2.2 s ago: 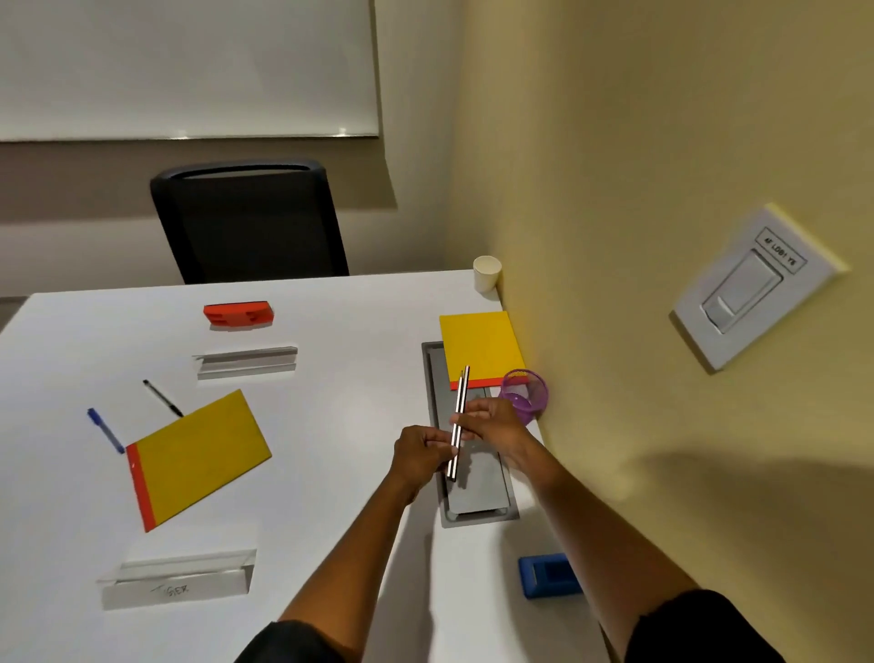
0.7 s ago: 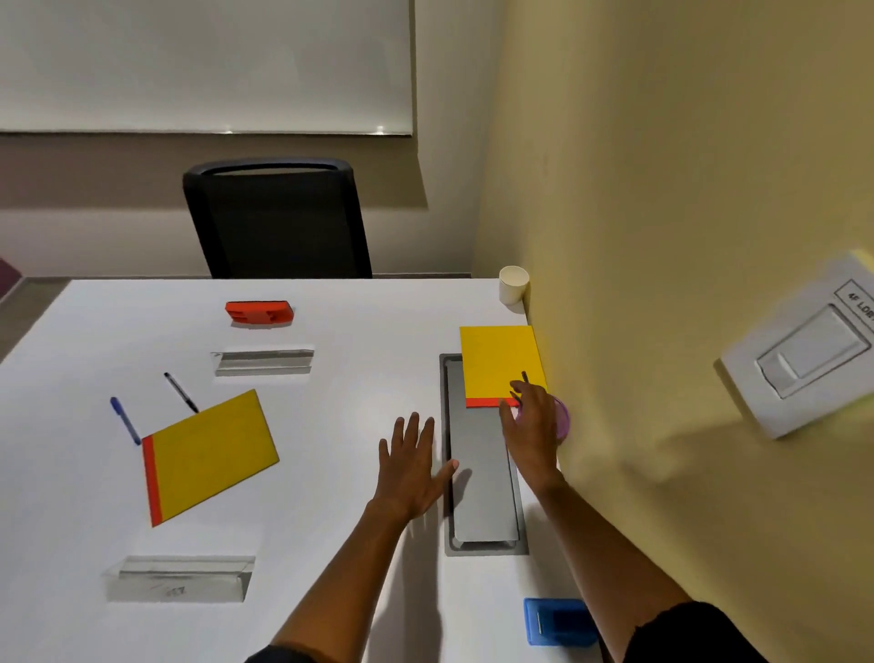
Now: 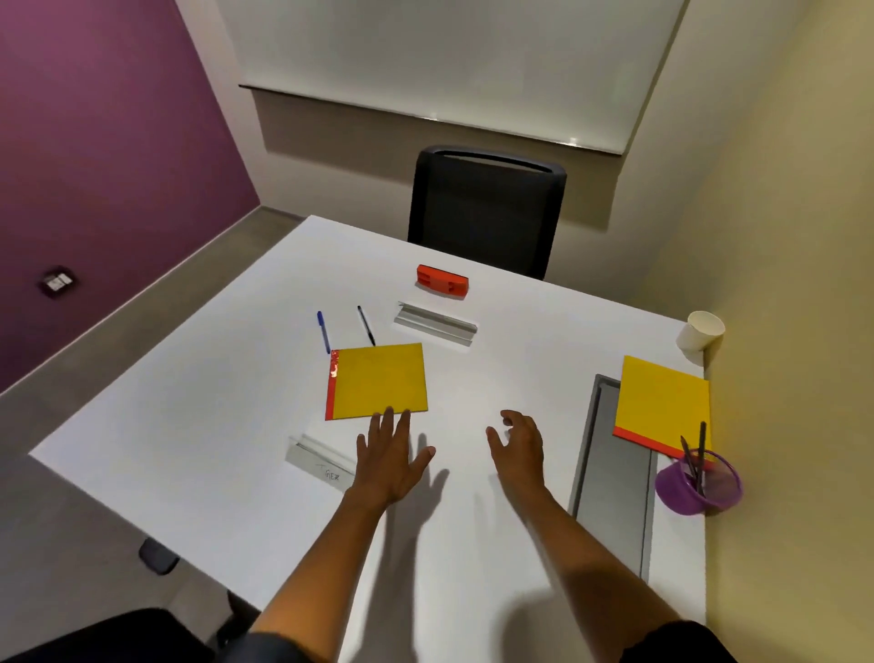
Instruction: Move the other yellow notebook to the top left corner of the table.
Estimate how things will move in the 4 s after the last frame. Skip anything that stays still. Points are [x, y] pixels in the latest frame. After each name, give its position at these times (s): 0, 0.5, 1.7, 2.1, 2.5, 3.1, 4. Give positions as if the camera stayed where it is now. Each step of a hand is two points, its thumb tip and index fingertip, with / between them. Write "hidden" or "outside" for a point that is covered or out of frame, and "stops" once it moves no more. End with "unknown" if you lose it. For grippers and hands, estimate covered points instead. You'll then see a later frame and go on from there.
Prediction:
yellow notebook with red spine: [377, 381] [377, 381] [389, 384] [399, 385] [454, 386] [474, 426] [17, 635]
left hand: [430, 445]/[402, 408] [362, 408]/[339, 384] [350, 394]/[349, 394] [368, 392]/[372, 388] [420, 406]/[425, 397] [430, 458]/[437, 450] outside
right hand: [490, 431]/[500, 418] [423, 414]/[436, 400] [420, 407]/[443, 398] [440, 420]/[463, 413] [486, 429]/[506, 430] [535, 467]/[543, 460] outside/[160, 639]

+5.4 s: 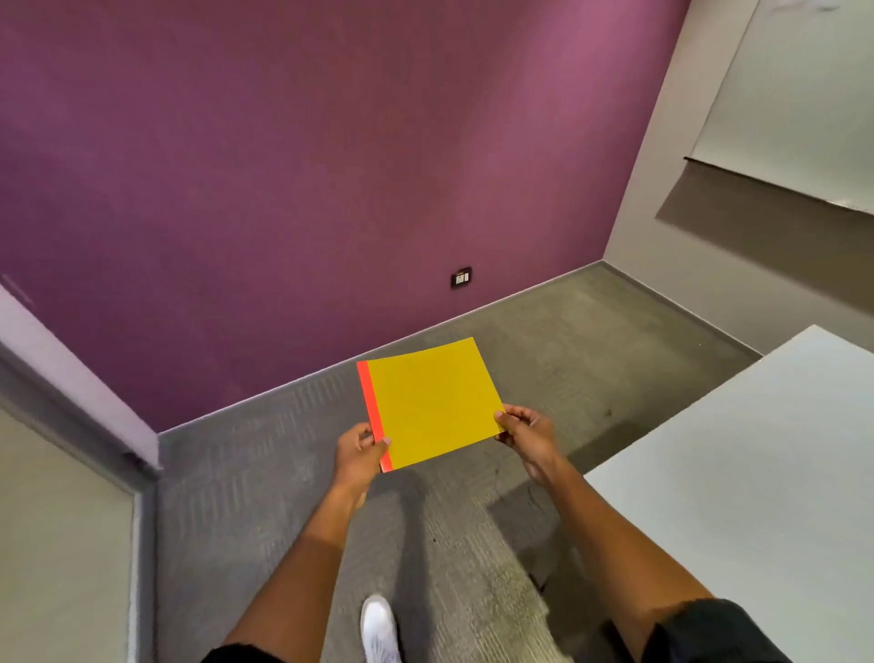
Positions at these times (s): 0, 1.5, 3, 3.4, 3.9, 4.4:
yellow notebook with red spine: [430, 403] [690, 218] outside outside outside outside
left hand: [388, 444]/[390, 434] [654, 216]/[658, 214] outside outside outside outside
right hand: [497, 419]/[496, 412] [713, 243]/[712, 240] outside outside outside outside

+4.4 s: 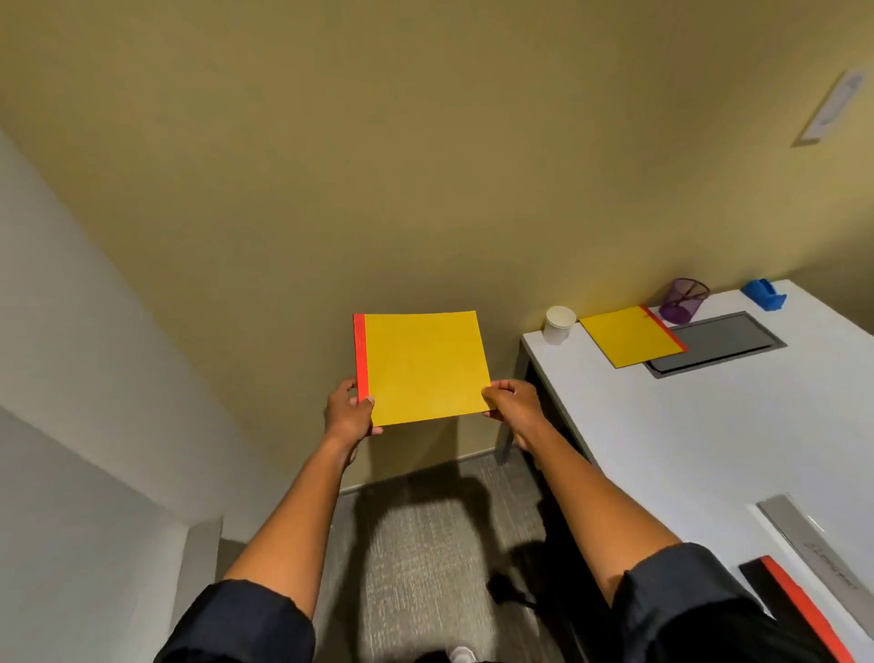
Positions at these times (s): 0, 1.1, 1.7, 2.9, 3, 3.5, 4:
yellow notebook with red spine: [422, 366] [603, 336] [652, 345] [665, 354] [663, 353] [652, 342] [637, 332]
left hand: [369, 397]/[366, 381] [557, 315]/[564, 311] [620, 313]/[630, 311] [629, 337]/[631, 336] [625, 336]/[628, 335] [616, 329]/[624, 326] [613, 338]/[620, 336]
right hand: [485, 393]/[485, 390] [628, 364]/[638, 366] [703, 356]/[710, 357] [678, 388]/[682, 388] [672, 385]/[677, 385] [656, 378]/[658, 374] [640, 362]/[648, 362]

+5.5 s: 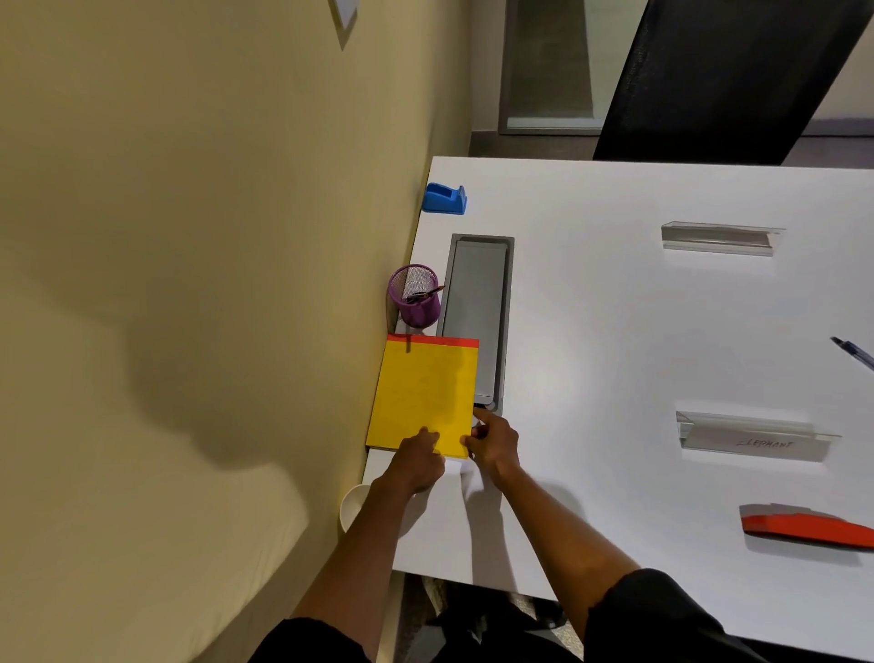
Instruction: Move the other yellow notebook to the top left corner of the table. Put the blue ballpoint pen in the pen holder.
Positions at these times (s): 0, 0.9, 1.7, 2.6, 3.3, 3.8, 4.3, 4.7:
blue and black ballpoint pens: [855, 353] [855, 353] [855, 353] [855, 353] [867, 381] [834, 392] [808, 339] [731, 322]
left hand: [438, 454]/[433, 430] [521, 437]/[505, 405] [651, 466]/[635, 416] [748, 381]/[734, 350] [735, 364]/[725, 332] [729, 364]/[719, 331] [723, 364]/[706, 330] [690, 365]/[669, 326]
right hand: [464, 439]/[471, 411] [562, 421]/[583, 396] [747, 464]/[778, 449] [860, 390]/outside outside [846, 395]/[846, 377] [833, 357]/[824, 339] [746, 333]/[743, 331]

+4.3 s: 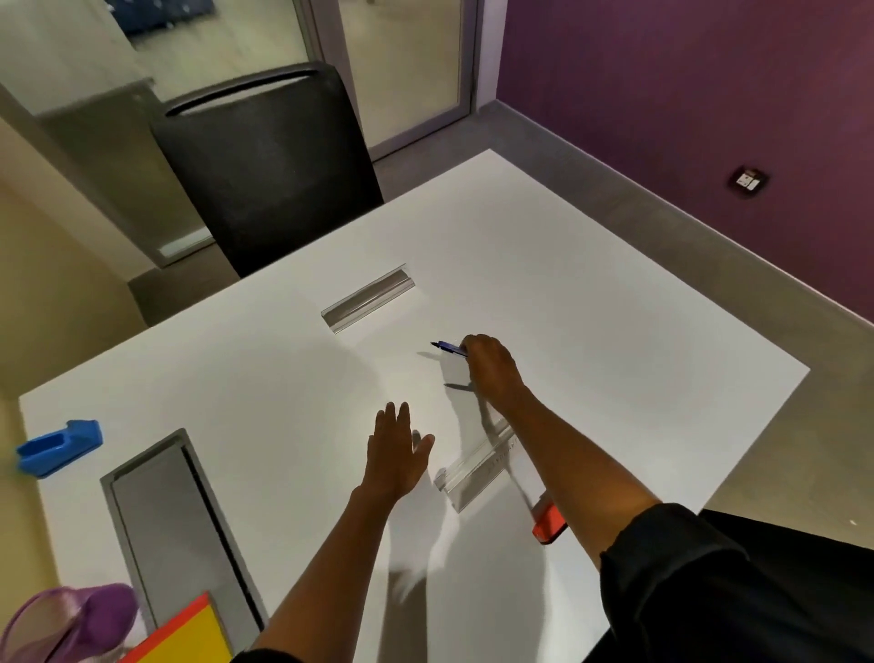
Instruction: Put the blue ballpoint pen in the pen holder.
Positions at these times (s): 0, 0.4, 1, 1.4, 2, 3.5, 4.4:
blue and black ballpoint pens: [467, 353] [402, 396] [280, 541] [193, 629] [139, 644] [77, 641] [77, 641]
red whiteboard eraser: [550, 524] [550, 524] [550, 524] [550, 524] [550, 524] [550, 524] [588, 501]
left hand: [426, 431]/[399, 404] [391, 476]/[357, 445] [273, 622]/[264, 604] outside outside outside/[100, 647] [415, 560]/[375, 510]
right hand: [484, 366]/[472, 353] [409, 413]/[409, 407] [254, 583]/[253, 564] outside outside [162, 587]/[166, 555] [519, 495]/[534, 480]

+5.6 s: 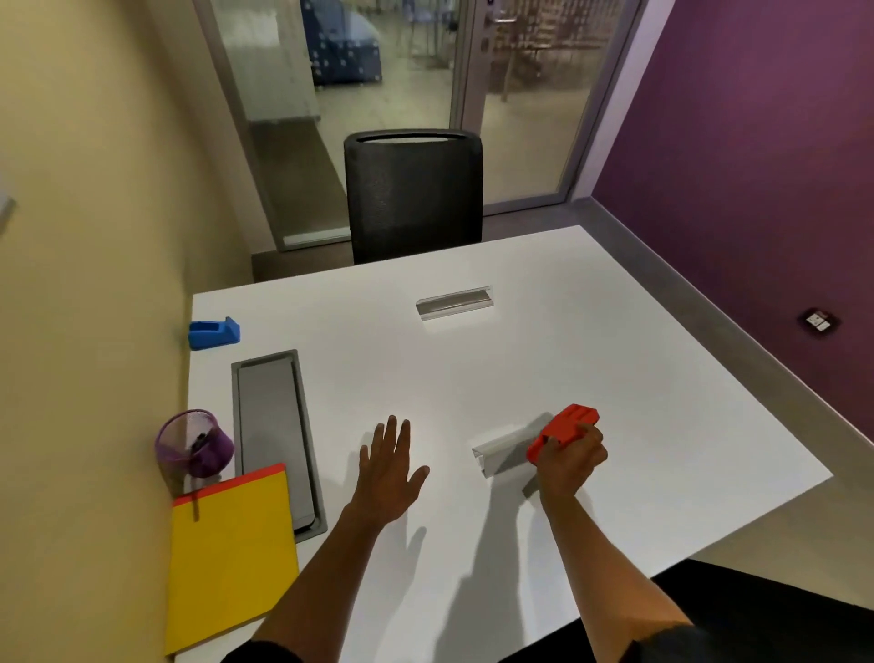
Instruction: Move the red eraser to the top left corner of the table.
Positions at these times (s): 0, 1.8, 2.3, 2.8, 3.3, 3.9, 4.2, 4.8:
red whiteboard eraser: [563, 432] [244, 373] [212, 382] [206, 388] stops
left hand: [426, 459]/[402, 420] [302, 431]/[272, 411] unknown
right hand: [556, 444]/[580, 429] [245, 370]/[257, 363] [208, 378]/[225, 368] [216, 380]/[230, 367] [302, 397]/[312, 378] [311, 485]/[324, 443] [315, 541]/[327, 491] outside/[305, 604]

